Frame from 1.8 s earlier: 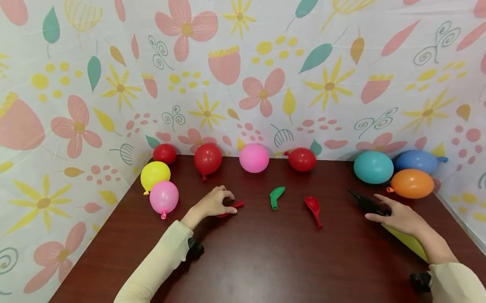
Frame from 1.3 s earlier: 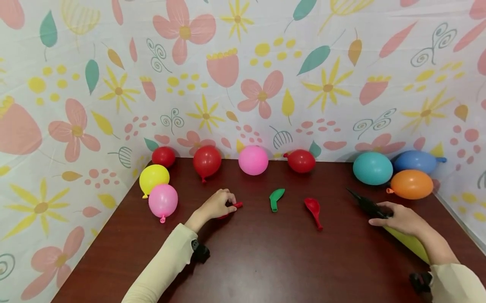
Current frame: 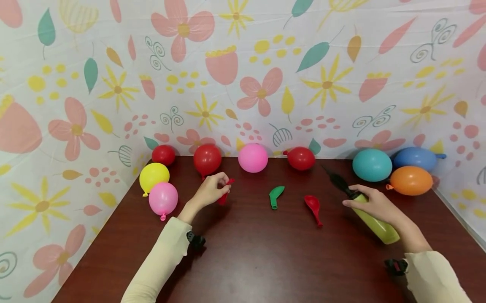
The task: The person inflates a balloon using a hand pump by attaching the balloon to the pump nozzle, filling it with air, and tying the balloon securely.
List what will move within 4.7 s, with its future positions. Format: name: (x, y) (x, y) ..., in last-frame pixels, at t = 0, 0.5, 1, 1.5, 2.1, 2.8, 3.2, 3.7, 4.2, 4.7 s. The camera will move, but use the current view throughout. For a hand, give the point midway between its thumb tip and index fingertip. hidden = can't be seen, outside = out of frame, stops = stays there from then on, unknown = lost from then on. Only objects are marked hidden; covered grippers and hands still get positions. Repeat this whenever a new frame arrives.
red balloon: (225, 193) (229, 183) (235, 183) (237, 184) (237, 185) (238, 192) (239, 187) (239, 184) (241, 174) (243, 160)
yellow hand pump with black nozzle: (367, 214) (329, 209) (307, 207) (296, 206) (292, 204) (295, 202) (294, 202) (294, 204) (292, 203) (286, 200)
left hand: (237, 187) (244, 184) (251, 185) (252, 185) (256, 186) (258, 189) (259, 187) (260, 184) (254, 177) (257, 164)
right hand: (354, 196) (314, 196) (296, 200) (289, 202) (287, 202) (284, 203) (281, 202) (280, 202) (278, 195) (274, 187)

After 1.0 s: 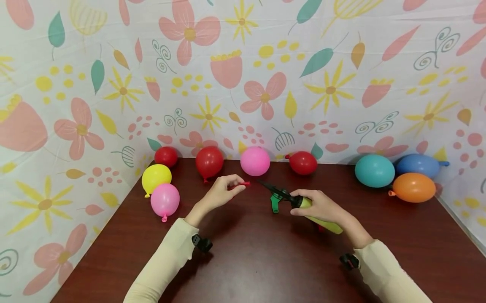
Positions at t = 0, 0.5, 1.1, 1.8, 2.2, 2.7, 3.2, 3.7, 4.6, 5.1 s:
red balloon: (238, 185) (240, 186) (240, 188) (240, 195) (241, 189) (241, 186) (243, 176) (246, 162) (244, 155) (237, 154)
yellow hand pump with black nozzle: (311, 210) (300, 209) (296, 207) (299, 205) (298, 205) (298, 207) (296, 206) (290, 202) (281, 202) (281, 202)
left hand: (253, 187) (255, 188) (258, 189) (261, 192) (262, 190) (262, 187) (256, 179) (259, 167) (252, 158) (254, 157)
right hand: (298, 204) (291, 206) (289, 205) (286, 206) (283, 206) (281, 205) (280, 198) (276, 190) (269, 188) (269, 189)

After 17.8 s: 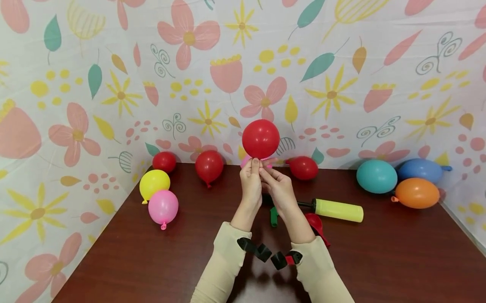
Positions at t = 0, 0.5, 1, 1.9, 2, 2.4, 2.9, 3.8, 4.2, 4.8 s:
red balloon: (260, 139) (259, 141) (257, 139) (270, 154) (274, 154) (281, 184) (289, 190) (282, 191) (280, 194) (275, 196)
left hand: (268, 163) (270, 165) (267, 163) (269, 171) (272, 174) (278, 179) (289, 180) (280, 183) (280, 187) (273, 186)
right hand: (267, 168) (267, 171) (268, 174) (286, 168) (283, 169) (283, 169) (290, 169) (281, 178) (282, 182) (278, 190)

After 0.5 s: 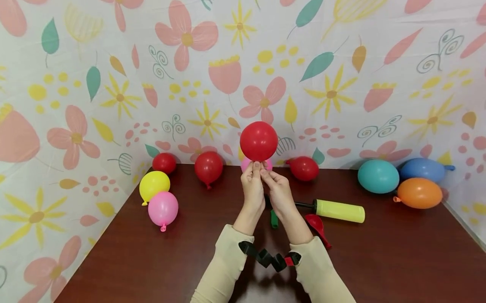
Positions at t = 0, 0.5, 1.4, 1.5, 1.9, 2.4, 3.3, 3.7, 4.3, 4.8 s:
red balloon: (258, 141) (256, 140) (270, 154) (274, 155) (281, 185) (289, 191) (281, 192) (280, 195) (275, 197) (278, 187)
left hand: (269, 166) (267, 164) (268, 172) (271, 174) (278, 180) (288, 181) (279, 184) (280, 188) (273, 187) (278, 180)
right hand: (267, 172) (268, 175) (286, 169) (283, 169) (283, 170) (289, 169) (280, 179) (282, 183) (277, 191) (280, 179)

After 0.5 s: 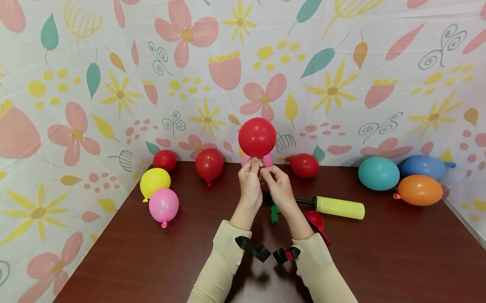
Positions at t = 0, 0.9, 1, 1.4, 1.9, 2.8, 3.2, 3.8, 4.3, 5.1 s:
red balloon: (257, 137) (270, 152) (274, 152) (281, 182) (289, 188) (282, 189) (280, 192) (275, 195) (279, 184) (262, 148)
left hand: (267, 161) (268, 170) (272, 172) (278, 177) (289, 179) (280, 182) (280, 185) (273, 185) (278, 178) (267, 170)
right hand: (268, 173) (286, 166) (283, 167) (283, 167) (290, 167) (281, 176) (282, 181) (278, 188) (280, 177) (271, 184)

